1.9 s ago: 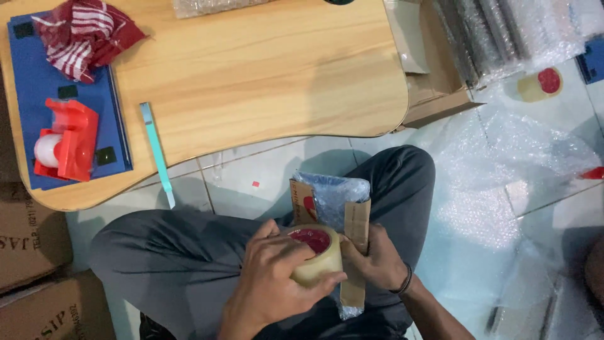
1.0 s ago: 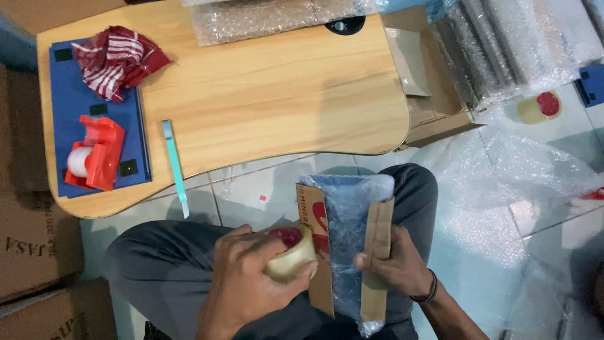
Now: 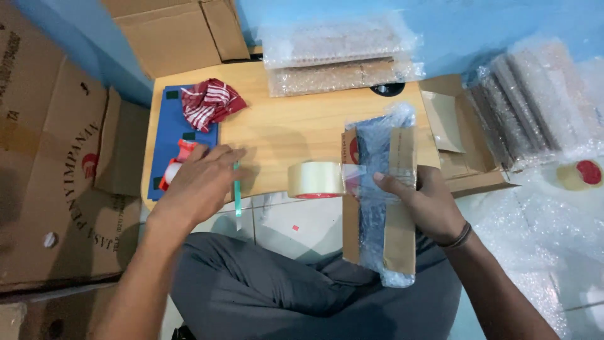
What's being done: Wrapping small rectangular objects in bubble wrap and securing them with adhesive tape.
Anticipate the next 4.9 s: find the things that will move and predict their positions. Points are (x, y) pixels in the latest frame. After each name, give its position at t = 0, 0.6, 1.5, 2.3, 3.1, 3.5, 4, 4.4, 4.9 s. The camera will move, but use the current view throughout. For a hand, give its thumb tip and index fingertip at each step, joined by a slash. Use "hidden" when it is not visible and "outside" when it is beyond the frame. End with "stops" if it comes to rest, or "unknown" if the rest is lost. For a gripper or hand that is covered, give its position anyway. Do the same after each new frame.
cardboard and bubble-wrapped blue package: (379, 196) (380, 198) (382, 196) (382, 191) (388, 190) (387, 186) (390, 191) (424, 181) (399, 176)
clear packing tape roll: (316, 179) (316, 179) (316, 179) (316, 179) (316, 179) (316, 179) (331, 164) (318, 161) (305, 153)
teal utility knife: (237, 194) (246, 185) (347, 200) (350, 189) (353, 197) (327, 184) (317, 158) (289, 152) (276, 145)
left hand: (221, 189)/(245, 177) (237, 200)/(237, 184) (348, 218)/(348, 198) (351, 199)/(352, 187) (352, 216)/(355, 202) (334, 203)/(327, 172) (308, 179)/(308, 144) (289, 176)/(289, 145) (281, 168)/(277, 140)
right hand: (378, 179)/(386, 182) (389, 180)/(389, 184) (381, 185)/(381, 189) (384, 176)/(381, 192) (386, 180)/(387, 191) (388, 179)/(388, 183) (400, 176)/(398, 182) (440, 167)/(438, 167) (411, 167)/(433, 138)

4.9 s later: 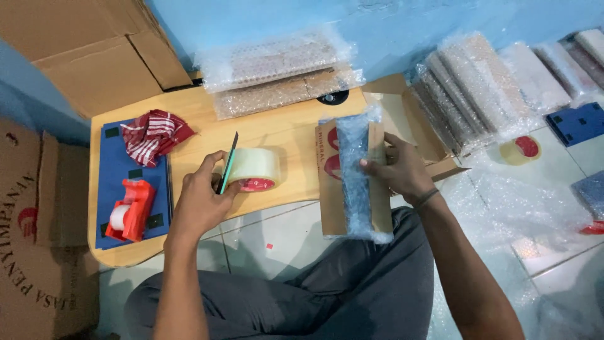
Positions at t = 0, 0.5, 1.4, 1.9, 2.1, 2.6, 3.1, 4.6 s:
cardboard and bubble-wrapped blue package: (354, 177) (337, 174) (343, 174) (335, 171) (334, 169) (333, 172) (332, 169) (331, 160)
clear packing tape roll: (254, 169) (251, 169) (231, 166) (215, 166) (204, 162) (194, 156) stops
teal utility knife: (228, 164) (224, 164) (199, 154) (182, 148) (171, 136) (155, 146) (266, 166) (264, 184)
left hand: (236, 187)/(228, 159) (235, 186)/(224, 159) (216, 181)/(201, 157) (192, 169)/(191, 155) (172, 165)/(178, 148) (176, 160)/(148, 152) (275, 174)/(254, 175) (329, 201)/(323, 178)
right hand: (361, 167)/(379, 137) (335, 171)/(331, 158) (371, 156)/(374, 145) (345, 192)/(369, 158) (342, 197)/(369, 157) (340, 205)/(365, 169) (336, 208)/(368, 170) (378, 167)/(378, 130)

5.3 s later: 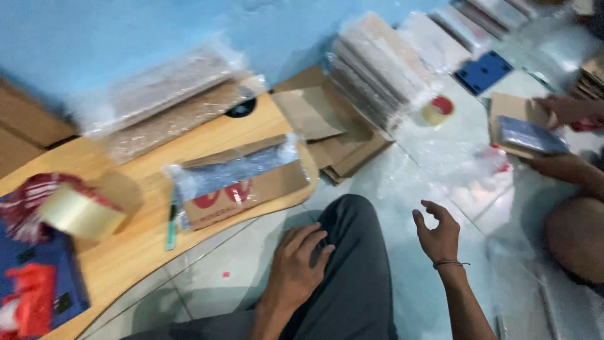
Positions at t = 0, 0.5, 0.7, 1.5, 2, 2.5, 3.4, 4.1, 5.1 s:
bubble wrap sheet: (448, 179) (448, 179) (448, 179) (474, 163) (436, 158) (278, 181) (209, 96) (224, 145) (227, 138)
left hand: (330, 250)/(325, 236) (422, 257)/(420, 242) (418, 254)/(414, 245) (418, 221)/(411, 213) (357, 148)/(365, 132) (213, 142)/(181, 41) unknown
right hand: (415, 215)/(423, 204) (419, 239)/(435, 225) (401, 218)/(423, 196) (501, 160)/(504, 154) (452, 162)/(482, 140) (378, 202)/(361, 172) (238, 181)/(229, 146) (236, 162)/(250, 135) (238, 138)/(250, 124)

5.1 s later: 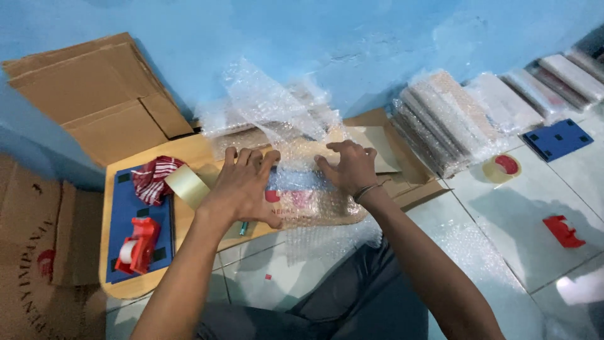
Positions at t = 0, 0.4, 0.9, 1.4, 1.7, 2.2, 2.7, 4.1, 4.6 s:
cardboard and bubble-wrapped blue package: (307, 194) (276, 217) (256, 280) (287, 313) (286, 311) (290, 315) (293, 316) (298, 303) (302, 303)
bubble wrap sheet: (307, 156) (281, 123) (294, 146) (296, 155) (306, 166) (296, 157) (300, 157) (303, 154) (309, 155)
left hand: (279, 229)/(276, 159) (264, 263)/(254, 182) (237, 321)/(231, 249) (236, 317)/(238, 310) (240, 316)/(240, 309) (247, 315)/(246, 306) (249, 319)/(252, 311) (247, 311)/(250, 309) (251, 311)/(252, 311)
right hand: (318, 157)/(329, 148) (304, 134)/(330, 108) (316, 124)/(324, 132) (315, 191)/(307, 174) (306, 207)/(309, 179) (285, 189)/(300, 158) (278, 150)/(281, 123) (284, 105)/(278, 76) (283, 183)/(275, 160)

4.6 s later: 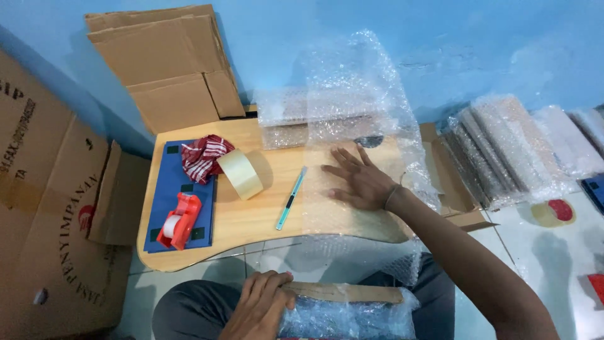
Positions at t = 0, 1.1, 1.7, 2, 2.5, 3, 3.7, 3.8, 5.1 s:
cardboard and bubble-wrapped blue package: (340, 312) (352, 281) (347, 200) (358, 201) (354, 198) (363, 190) (365, 198) (357, 197) (357, 197)
bubble wrap sheet: (361, 161) (354, 152) (345, 150) (345, 150) (356, 148) (356, 147) (355, 147) (353, 147) (350, 137)
left hand: (286, 310)/(287, 309) outside/(298, 267) (311, 239)/(304, 183) (326, 238)/(320, 188) (326, 238)/(317, 189) (329, 227)/(320, 178) (342, 244)/(335, 188) (344, 273)/(339, 214) (313, 215)/(314, 208)
right hand: (332, 186)/(325, 160) (346, 198)/(343, 178) (399, 133)/(373, 133) (400, 128)/(373, 131) (423, 141)/(421, 140) (350, 255)/(360, 232) (390, 251)/(385, 242) (397, 249)/(393, 243) (401, 202)/(401, 193)

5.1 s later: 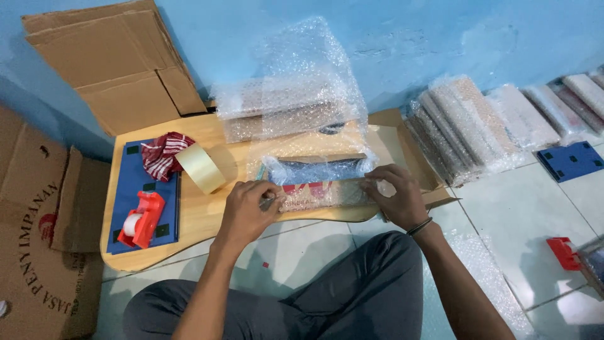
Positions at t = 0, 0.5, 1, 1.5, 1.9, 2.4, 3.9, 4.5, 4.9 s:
left hand: (278, 202)/(279, 195) (272, 198)/(273, 191) (311, 220)/(306, 202) (307, 223)/(301, 200) (305, 217)/(303, 202) (306, 216)/(304, 202) (302, 216)/(305, 209) (299, 208)/(295, 204) (283, 202)/(280, 199)
right hand: (365, 184)/(365, 175) (318, 216)/(322, 195) (320, 214)/(323, 197) (332, 214)/(329, 200) (328, 198)/(331, 163) (326, 189)/(328, 155) (325, 205)/(327, 154) (359, 205)/(354, 181) (354, 202)/(357, 202)

